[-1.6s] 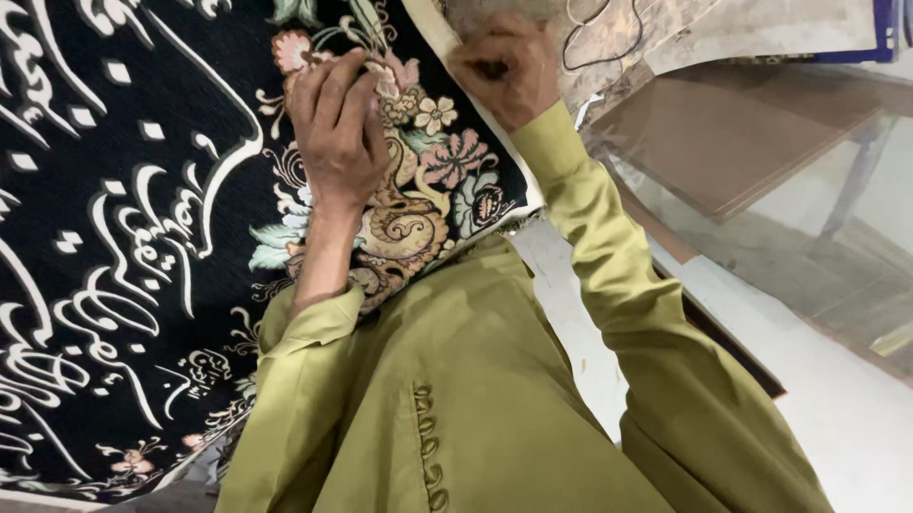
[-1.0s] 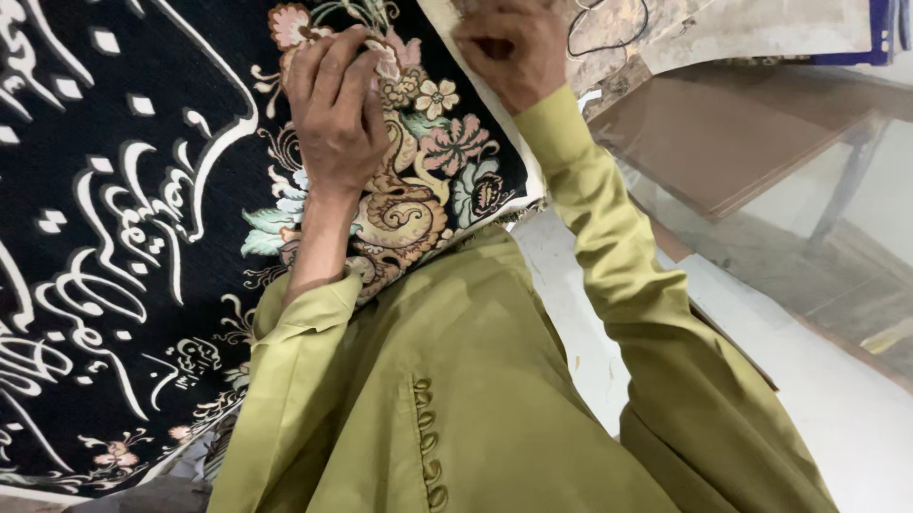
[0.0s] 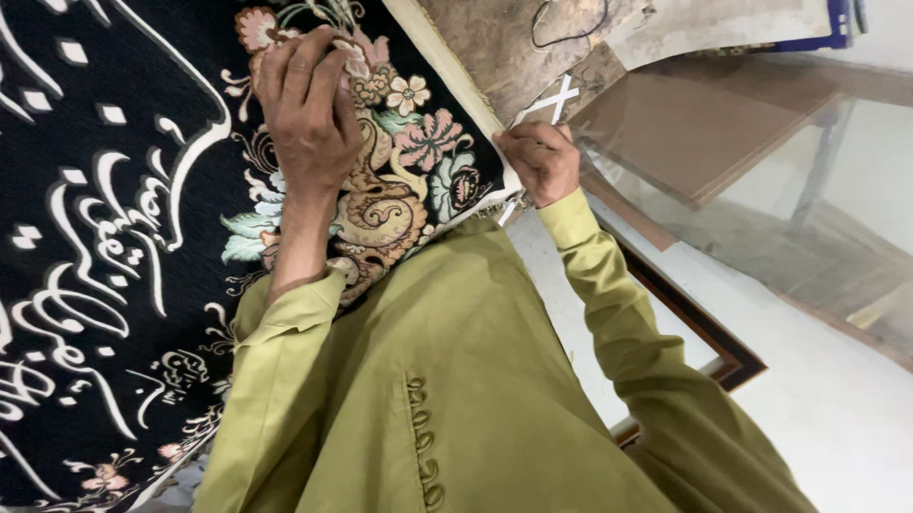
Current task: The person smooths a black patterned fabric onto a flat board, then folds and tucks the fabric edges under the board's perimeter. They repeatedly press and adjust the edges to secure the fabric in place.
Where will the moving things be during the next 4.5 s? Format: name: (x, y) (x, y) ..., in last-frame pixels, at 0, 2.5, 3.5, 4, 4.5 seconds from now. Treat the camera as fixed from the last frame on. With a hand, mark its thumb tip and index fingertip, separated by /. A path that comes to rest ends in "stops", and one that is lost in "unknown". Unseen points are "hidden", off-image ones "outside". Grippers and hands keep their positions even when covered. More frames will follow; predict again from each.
black floral calligraphy fabric: (157, 207) (94, 38) (155, 27) (79, 31) (21, 21)
right hand: (504, 150)/(498, 135) (389, 66)/(427, 63) (416, 76)/(441, 75) (408, 92)/(450, 77) (424, 108)/(462, 109)

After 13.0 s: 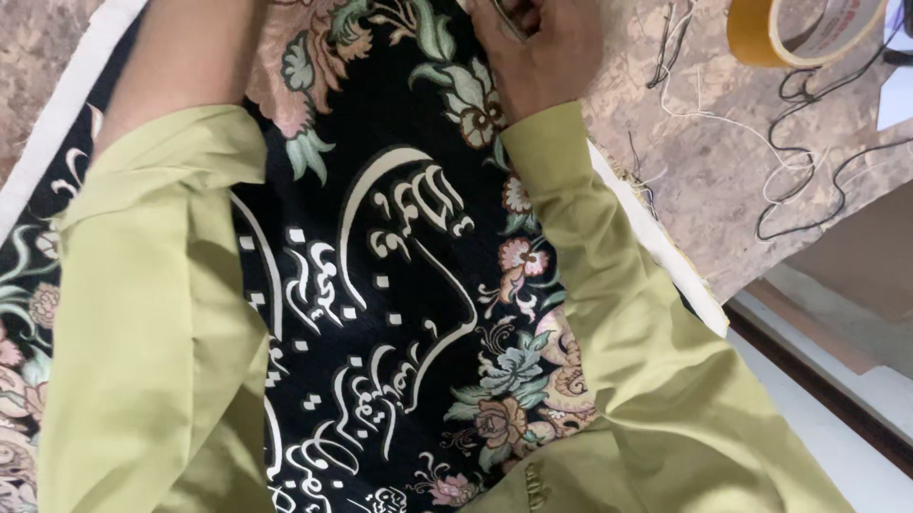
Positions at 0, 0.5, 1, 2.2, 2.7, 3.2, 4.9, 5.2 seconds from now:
black floral calligraphy fabric: (307, 278) (304, 274) (311, 284) (275, 296) (291, 290) (279, 306) (311, 348) (307, 394)
right hand: outside/(513, 7) outside (468, 1)/outside outside (328, 249)/(323, 154) (335, 143)/(364, 54) (535, 224)/(559, 162) (529, 219)/(567, 189)

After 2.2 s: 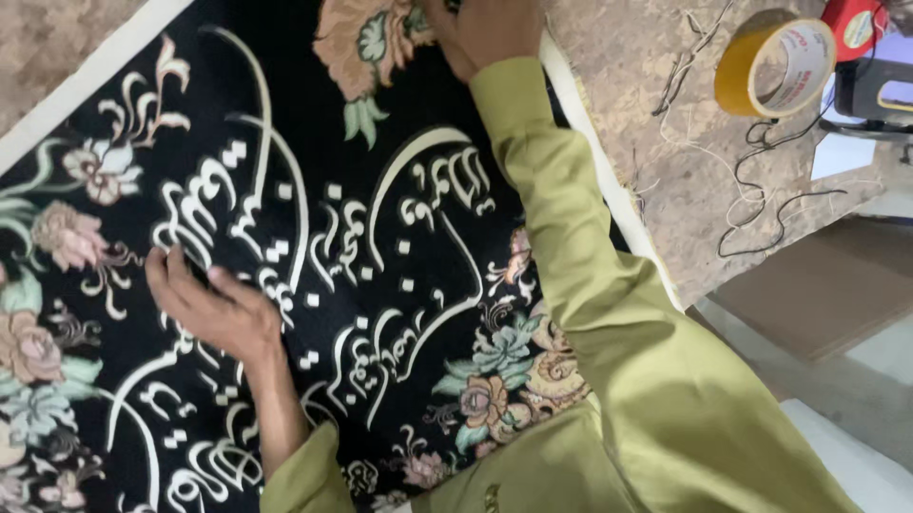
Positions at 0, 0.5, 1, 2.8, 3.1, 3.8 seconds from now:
black floral calligraphy fabric: (285, 256) (300, 254) (293, 264) (306, 316) (299, 359) (317, 347)
left hand: (205, 268)/(176, 247) (202, 270)/(177, 247) (204, 267)/(176, 237) (259, 422)/(205, 411) (262, 417)/(203, 404) (259, 419)/(207, 400)
right hand: outside/(462, 10) (344, 219)/(354, 131) (387, 116)/(429, 44) (531, 227)/(560, 174) (533, 217)/(575, 190) (587, 259)/(618, 214)

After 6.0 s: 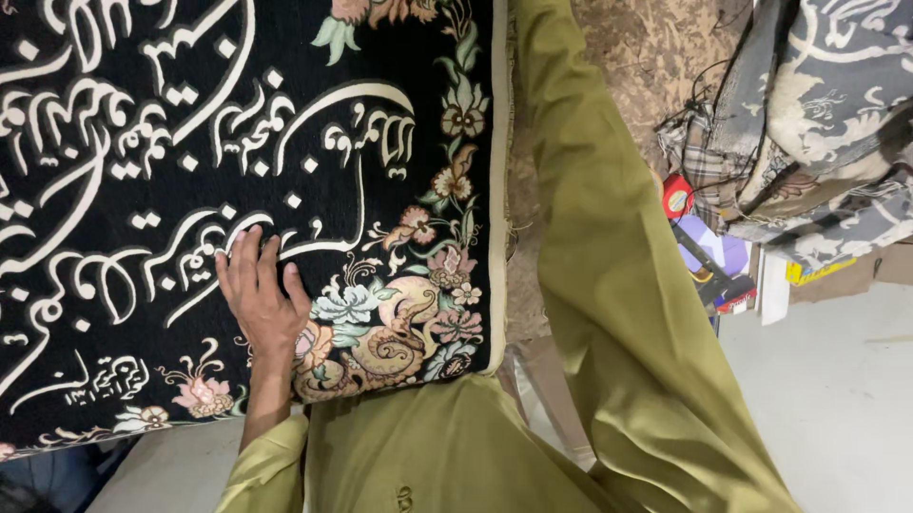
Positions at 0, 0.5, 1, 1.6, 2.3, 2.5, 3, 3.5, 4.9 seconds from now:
black floral calligraphy fabric: (207, 164) (223, 182) (246, 207) (259, 213) (289, 228) (293, 227) (290, 230) (290, 220) (257, 199)
left hand: (288, 262)/(276, 241) (290, 258)/(277, 235) (292, 256)/(279, 231) (292, 255)/(279, 227) (291, 255)/(280, 226) (290, 255)/(279, 227) (292, 250)/(281, 221) (286, 252)/(278, 226) (271, 252)/(268, 234)

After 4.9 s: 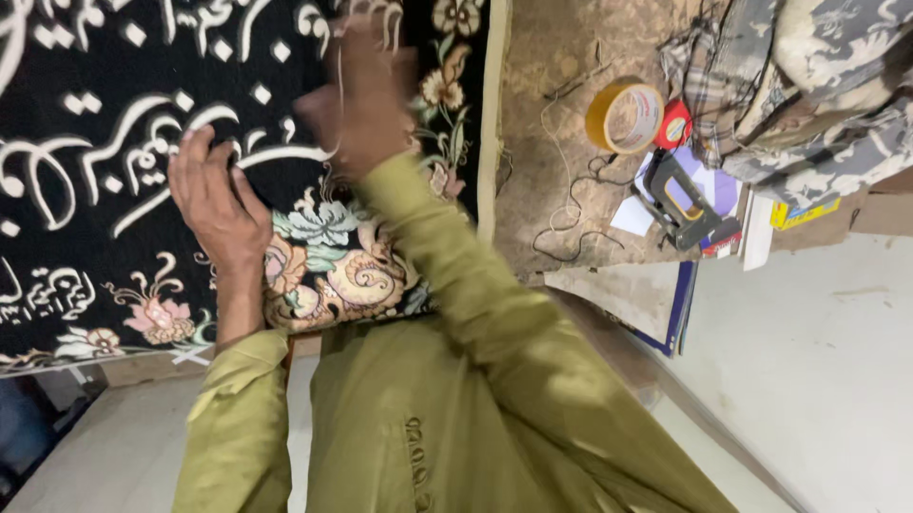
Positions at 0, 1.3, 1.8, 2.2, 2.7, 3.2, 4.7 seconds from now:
black floral calligraphy fabric: (214, 93) (220, 94) (216, 106) (217, 112) (239, 126) (250, 136) (281, 169)
right hand: (298, 90)/outside outside unknown

